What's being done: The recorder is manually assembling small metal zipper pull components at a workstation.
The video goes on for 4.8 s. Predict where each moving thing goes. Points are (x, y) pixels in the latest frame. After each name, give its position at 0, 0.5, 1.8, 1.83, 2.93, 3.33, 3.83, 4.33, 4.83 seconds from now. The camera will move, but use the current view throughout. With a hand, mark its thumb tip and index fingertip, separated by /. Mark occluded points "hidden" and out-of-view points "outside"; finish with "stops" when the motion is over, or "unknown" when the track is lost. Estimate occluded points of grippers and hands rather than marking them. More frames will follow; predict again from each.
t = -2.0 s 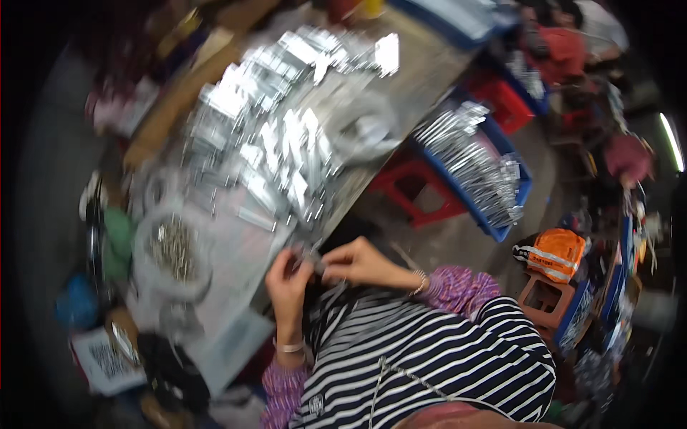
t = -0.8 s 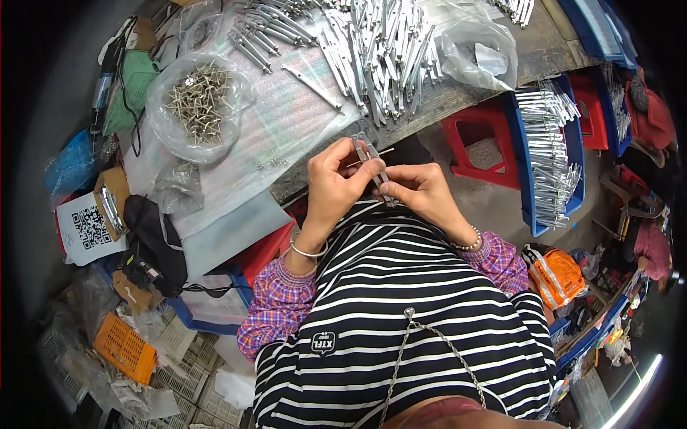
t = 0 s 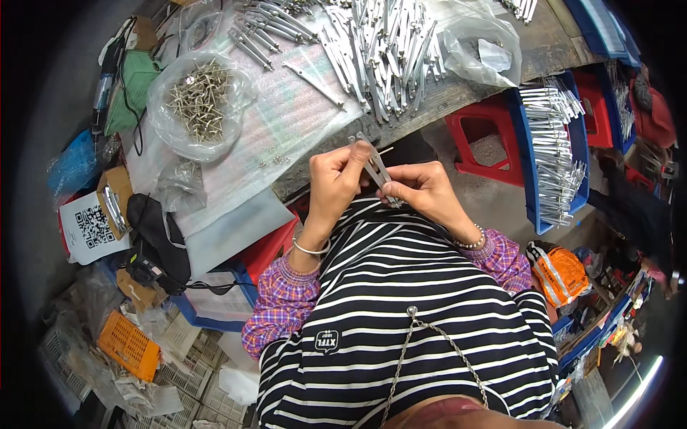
hinged silver metal strip assembly: (377, 171) (379, 169) (374, 161) (374, 159) (517, 3) outside hidden hidden hidden
left hand: (367, 145)/(369, 166) (379, 155)/(376, 163) (374, 155)/(365, 158) (374, 155)/(365, 159) (394, 172)/(398, 163) (450, 189)/(455, 173) (490, 155)/(492, 143) (441, 199)/(453, 164) (107, 194)/(106, 207)
right hand: (386, 187)/(377, 179) (387, 185)/(380, 176) (387, 183)/(379, 173) (387, 183)/(379, 172) outside (530, 2)/outside (390, 22)/(387, 10) outside (322, 220)/(299, 223)

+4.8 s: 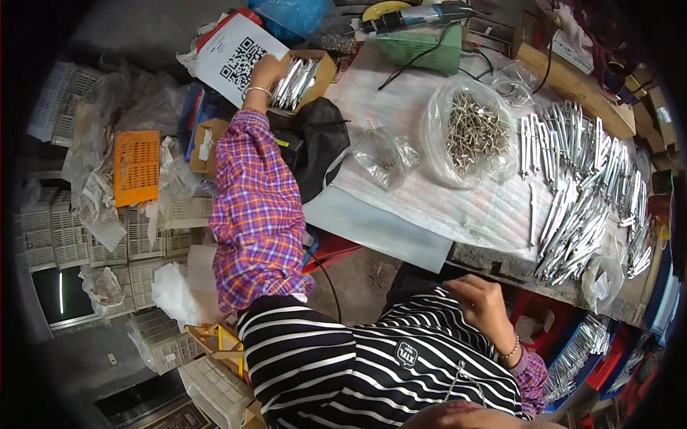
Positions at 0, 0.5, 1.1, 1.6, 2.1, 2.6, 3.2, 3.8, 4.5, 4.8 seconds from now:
flat silver metal strip with curved tip: hidden hidden hidden (333, 70) (422, 179) (478, 275) (486, 277) (499, 266) (472, 229) (470, 228)
left hand: (291, 63)/(274, 69) (290, 81)/(282, 84) (286, 81)/(280, 80) (327, 45)/(333, 45) (486, 278)/(488, 271) (389, 164)/(385, 153) (386, 153)/(384, 142) (386, 155)/(384, 147) (391, 158)/(389, 152) (386, 151)/(383, 145)
right hand: (461, 295)/(451, 285) (444, 294)/(437, 286) (447, 290)/(441, 282) (463, 286)/(460, 274) (479, 287)/(473, 278) (477, 284)/(467, 276) (484, 282)/(477, 275) (494, 274)/(492, 267) (476, 239)/(482, 235) (474, 238)/(481, 237)

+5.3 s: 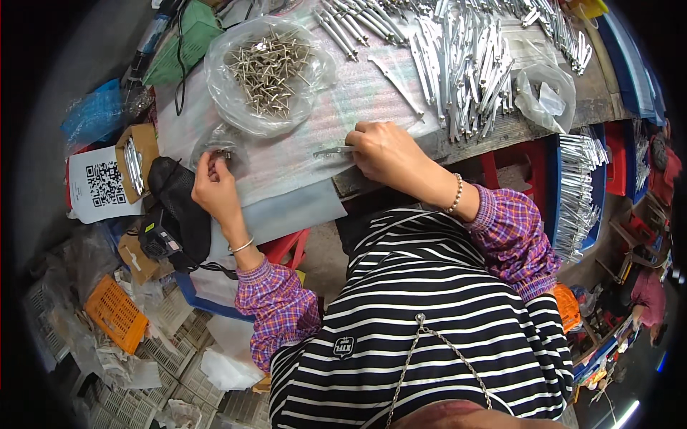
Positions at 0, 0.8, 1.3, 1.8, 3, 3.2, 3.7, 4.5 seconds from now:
flat silver metal strip with curved tip: (341, 149) (441, 149) (441, 150) (438, 156) (447, 153) (449, 153) (446, 156) (448, 161)
left hand: (217, 159)/(210, 151) (398, 91)/(402, 83) (405, 156)/(410, 146) (408, 159)/(413, 155) (421, 176)/(423, 171) (422, 176)/(424, 170) (394, 162)/(399, 154) (407, 170)/(408, 159)
right hand: (361, 151)/(363, 147) (428, 163)/(414, 161) (427, 156)/(416, 152) (420, 156)/(408, 153) (428, 166)/(421, 161) (429, 167)/(422, 161) (427, 167)/(419, 158) (425, 174)/(420, 164)

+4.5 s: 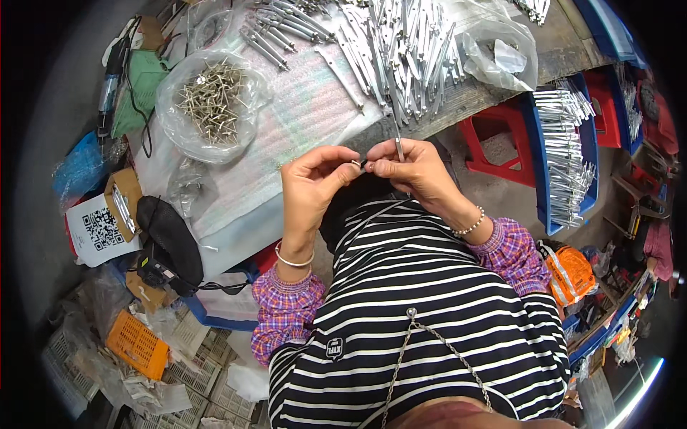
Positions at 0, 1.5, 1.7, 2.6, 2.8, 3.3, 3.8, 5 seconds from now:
flat silver metal strip with curved tip: (399, 148) (396, 153) (398, 151) (390, 140) (385, 145) (377, 168) (362, 188) (375, 186)
small metal spring fitting: (357, 164) (368, 171) (370, 170) (359, 162) (355, 160) (356, 163) (360, 181) (376, 180)
left hand: (355, 168)/(354, 156) (367, 174)/(367, 167) (366, 174)/(368, 166) (358, 162)/(358, 157) (353, 159)/(356, 155) (352, 162)/(355, 157) (356, 179)/(360, 173) (368, 184)/(374, 177)
right hand: (376, 167)/(371, 158) (375, 168)/(370, 161) (377, 168)/(370, 161) (392, 146)/(366, 148) (389, 153)/(366, 149) (384, 174)/(376, 158) (384, 187)/(377, 175) (390, 180)/(387, 172)

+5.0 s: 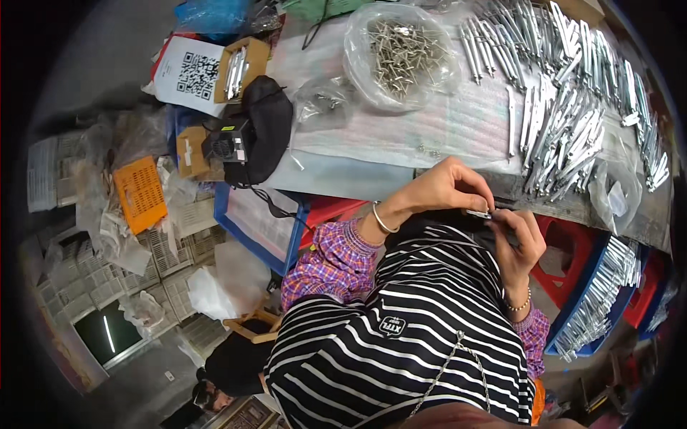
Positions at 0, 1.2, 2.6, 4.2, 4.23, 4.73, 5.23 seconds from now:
flat silver metal strip with curved tip: (484, 216) (474, 198) (429, 187) (457, 192) (457, 193) (452, 190) (456, 195)
small metal spring fitting: (488, 212) (478, 198) (423, 177) hidden hidden hidden hidden
left hand: (482, 210)/(489, 209) (474, 209)/(480, 197) (426, 179)/(427, 171) (449, 189)/(453, 181) stops
right hand: (495, 220)/(501, 212) (486, 213)/(493, 204) (427, 76)/(435, 74) (467, 218)/(471, 198) (468, 220)/(471, 199) (471, 224)/(470, 199) (469, 215)/(467, 195)

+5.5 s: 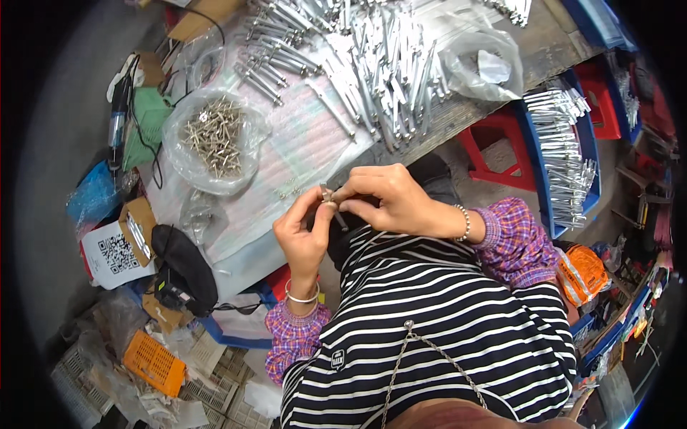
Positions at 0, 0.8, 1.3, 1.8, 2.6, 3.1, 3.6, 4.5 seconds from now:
flat silver metal strip with curved tip: (335, 210) (334, 197) (343, 186) (330, 197) (369, 193) (339, 219) (290, 223) (267, 225)
thin metal rivet pin: (330, 199) (356, 202) (367, 196) (350, 219) (381, 217) (341, 227) (304, 236) (285, 234)
left hand: (329, 204)/(324, 191) (333, 197)/(331, 188) (349, 190)/(348, 183) (344, 191)/(342, 192) (378, 192)/(377, 185) (337, 218)/(341, 202) (297, 222)/(292, 215) (278, 221)/(273, 215)
right hand: (351, 207)/(345, 200) (459, 117)/(459, 101) (500, 85)/(497, 74) (465, 76)/(462, 66) (492, 65)/(486, 55) (349, 211)/(348, 208) (312, 202)/(309, 197) (289, 194)/(290, 190)

